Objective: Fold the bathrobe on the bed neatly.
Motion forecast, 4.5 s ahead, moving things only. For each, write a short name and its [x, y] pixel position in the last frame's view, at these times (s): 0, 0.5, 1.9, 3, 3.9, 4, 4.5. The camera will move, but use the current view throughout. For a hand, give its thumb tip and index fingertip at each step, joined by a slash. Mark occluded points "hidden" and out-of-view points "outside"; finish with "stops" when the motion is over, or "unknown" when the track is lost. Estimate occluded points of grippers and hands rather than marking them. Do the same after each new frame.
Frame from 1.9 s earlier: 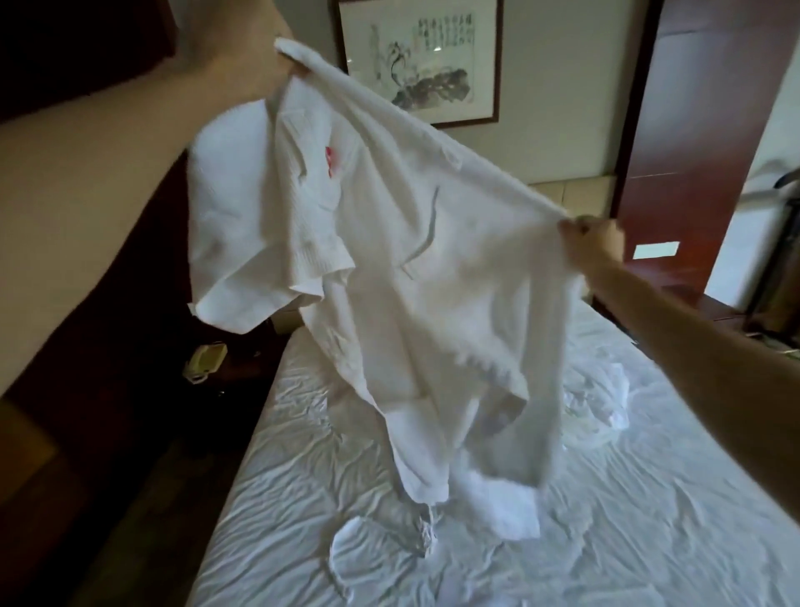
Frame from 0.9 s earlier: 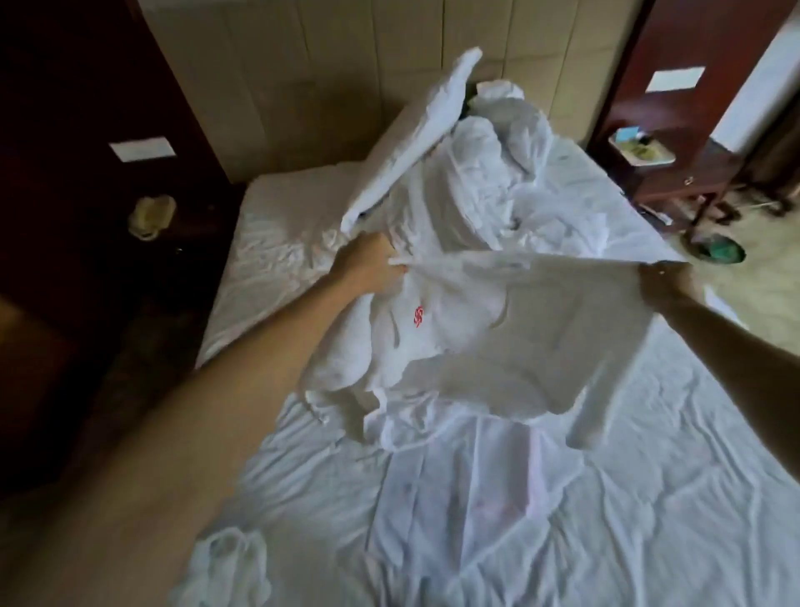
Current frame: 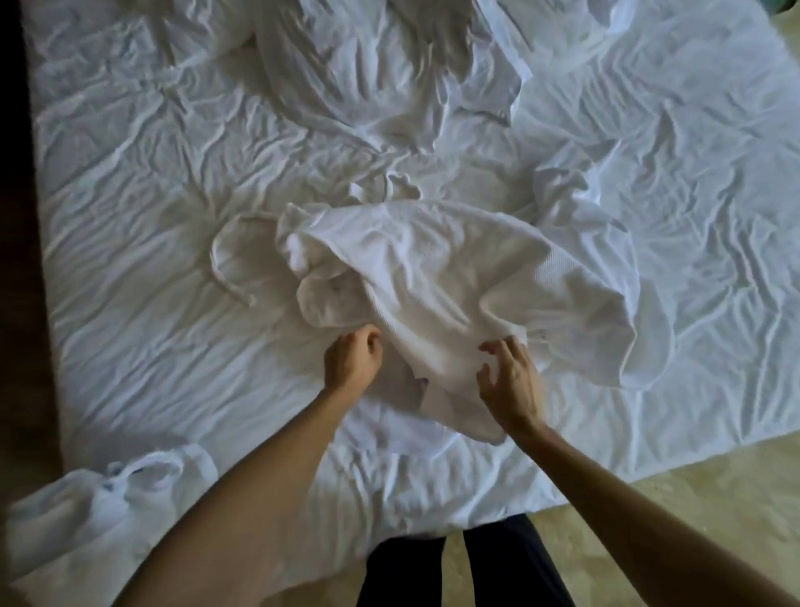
white bathrobe with red logo: [469, 294] [468, 281] [477, 265] [477, 260] [466, 267] stops
left hand: [374, 347]/[378, 343] [320, 241]/[333, 237] [369, 265]/[372, 255] [356, 233]/[350, 230] [365, 251]/[365, 238] stops
right hand: [486, 372]/[484, 352] [509, 312]/[518, 305] [513, 314]/[512, 293] [456, 293]/[459, 291] [502, 329]/[503, 296] [500, 322]/[510, 296] [485, 297]/[484, 281]

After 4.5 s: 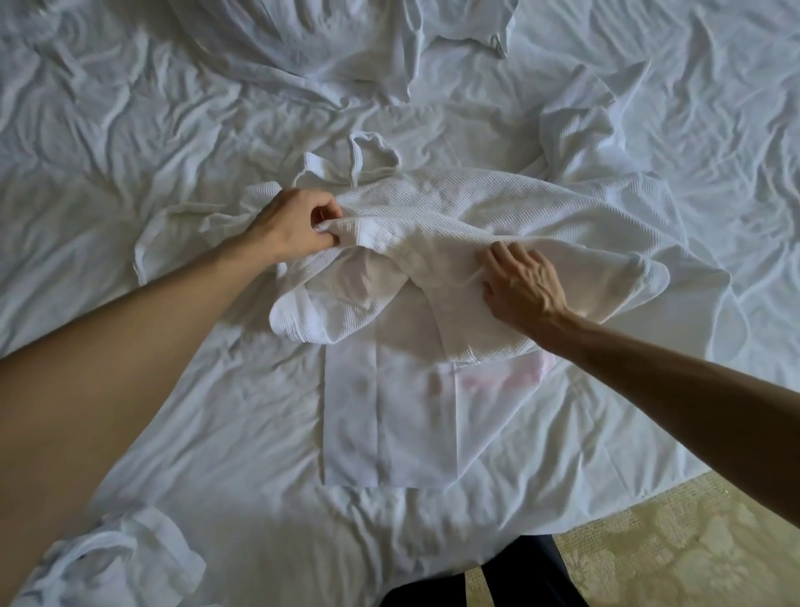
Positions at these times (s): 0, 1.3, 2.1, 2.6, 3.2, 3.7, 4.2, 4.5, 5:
white bathrobe with red logo: [469, 250] hidden hidden hidden hidden outside [684, 357] [642, 450] [548, 375]

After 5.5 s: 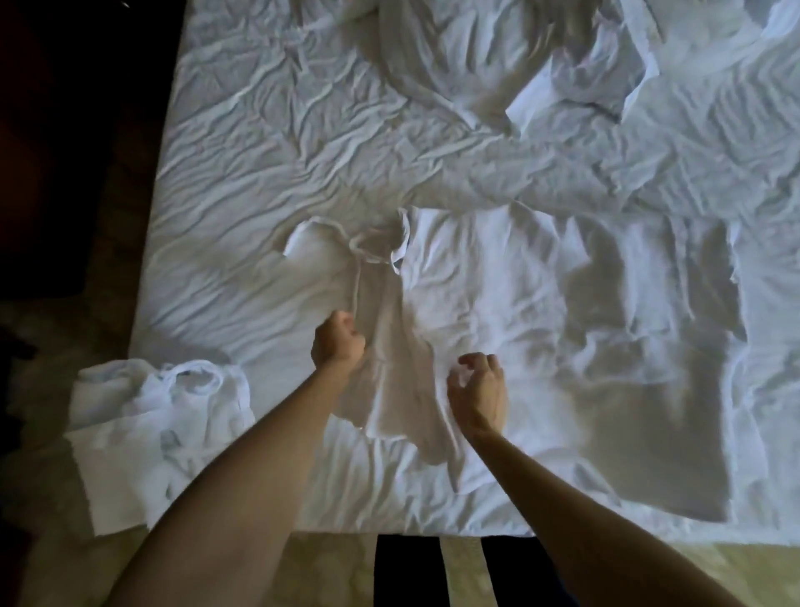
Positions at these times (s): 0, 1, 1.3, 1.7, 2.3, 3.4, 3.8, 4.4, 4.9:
white bathrobe with red logo: [556, 350] [492, 329] [550, 347] [543, 348] [531, 350] [576, 349] [606, 350] [592, 334] [615, 343]
left hand: [353, 335]/[351, 320] [385, 235]/[391, 228] [494, 290]/[493, 280] unknown
right hand: [455, 371]/[459, 362] [395, 270]/[394, 267] [479, 301]/[474, 299] [541, 374]/[537, 366] [355, 380]/[419, 363] [481, 383]/[479, 382] [574, 392]/[574, 392] [483, 373]/[473, 370] [615, 392]/[597, 389]

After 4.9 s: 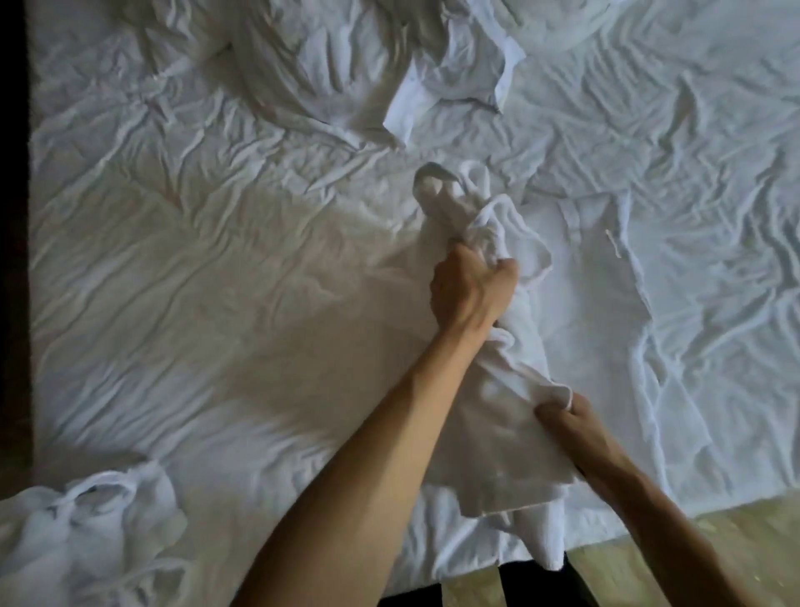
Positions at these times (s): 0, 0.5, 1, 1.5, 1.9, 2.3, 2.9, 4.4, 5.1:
white bathrobe with red logo: [538, 350] [591, 316] [609, 318] [568, 341] [566, 344] [633, 368] [598, 439] [642, 405] [152, 597]
thin white bag with pink print: [481, 438] [558, 324] [621, 378] [509, 378] [517, 387] stops
left hand: [498, 260]/[472, 263] [687, 274]/[619, 277] [641, 330]/[596, 349] [483, 268]/[459, 273] [508, 247]/[493, 244] [535, 353]/[537, 328] [559, 423]/[514, 427] [595, 420]/[570, 392] outside
right hand: [540, 414]/[524, 411] [658, 387]/[648, 390] [650, 270]/[658, 266] [595, 230]/[637, 204] [603, 235]/[602, 223] [696, 328]/[717, 292] [695, 488]/[675, 467] [717, 414]/[693, 384] [165, 577]/[206, 459]

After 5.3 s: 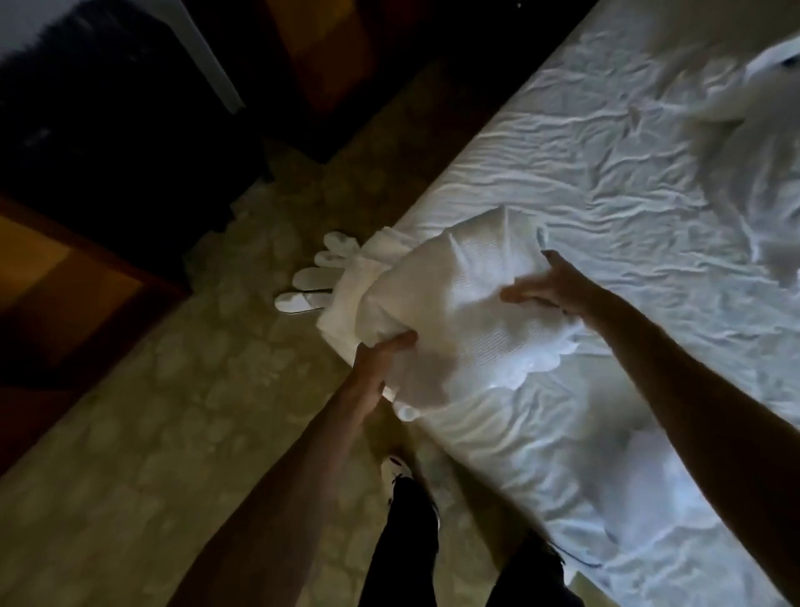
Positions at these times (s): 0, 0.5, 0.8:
white bathrobe with red logo: [462, 307] [362, 267] [378, 287]
folded white bathrobe with looped belt: [352, 288] [339, 332] [426, 373]
left hand: [422, 332]/[401, 330] [340, 300]/[333, 314] [357, 323]/[347, 332]
right hand: [499, 295]/[517, 268] [372, 249]/[391, 212] [390, 271]/[406, 240]

